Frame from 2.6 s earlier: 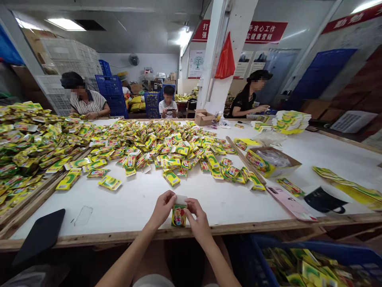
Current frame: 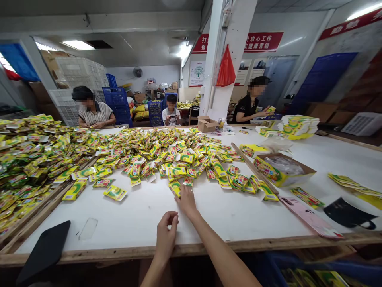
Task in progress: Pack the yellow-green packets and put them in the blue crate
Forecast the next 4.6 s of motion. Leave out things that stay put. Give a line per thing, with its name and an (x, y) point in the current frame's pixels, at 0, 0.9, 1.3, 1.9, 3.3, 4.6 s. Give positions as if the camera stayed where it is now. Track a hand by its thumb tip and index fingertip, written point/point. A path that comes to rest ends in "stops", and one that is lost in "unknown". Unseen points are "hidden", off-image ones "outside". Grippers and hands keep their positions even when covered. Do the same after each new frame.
yellow-green packet: (176, 188) (186, 227) (187, 228) (187, 230) hidden hidden
yellow-green packet: hidden hidden (162, 184) (162, 184) (160, 180) (185, 231)
left hand: (177, 216)/(177, 214) (185, 223)/(181, 207) (185, 216)/(187, 211) (185, 216)/(186, 214) (167, 187)/(172, 188) (182, 217)/(183, 215)
right hand: (175, 195)/(177, 189) (191, 219)/(189, 208) (190, 213)/(187, 213) (189, 215)/(187, 215) (282, 248)/(280, 243) (188, 217)/(186, 215)

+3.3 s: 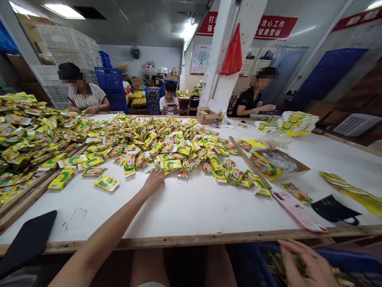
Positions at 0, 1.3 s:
yellow-green packet: (155, 172) (179, 227)
left hand: (163, 179)/(167, 180) (177, 212)/(178, 209)
right hand: (277, 247)/(275, 241) (183, 211)/(180, 209)

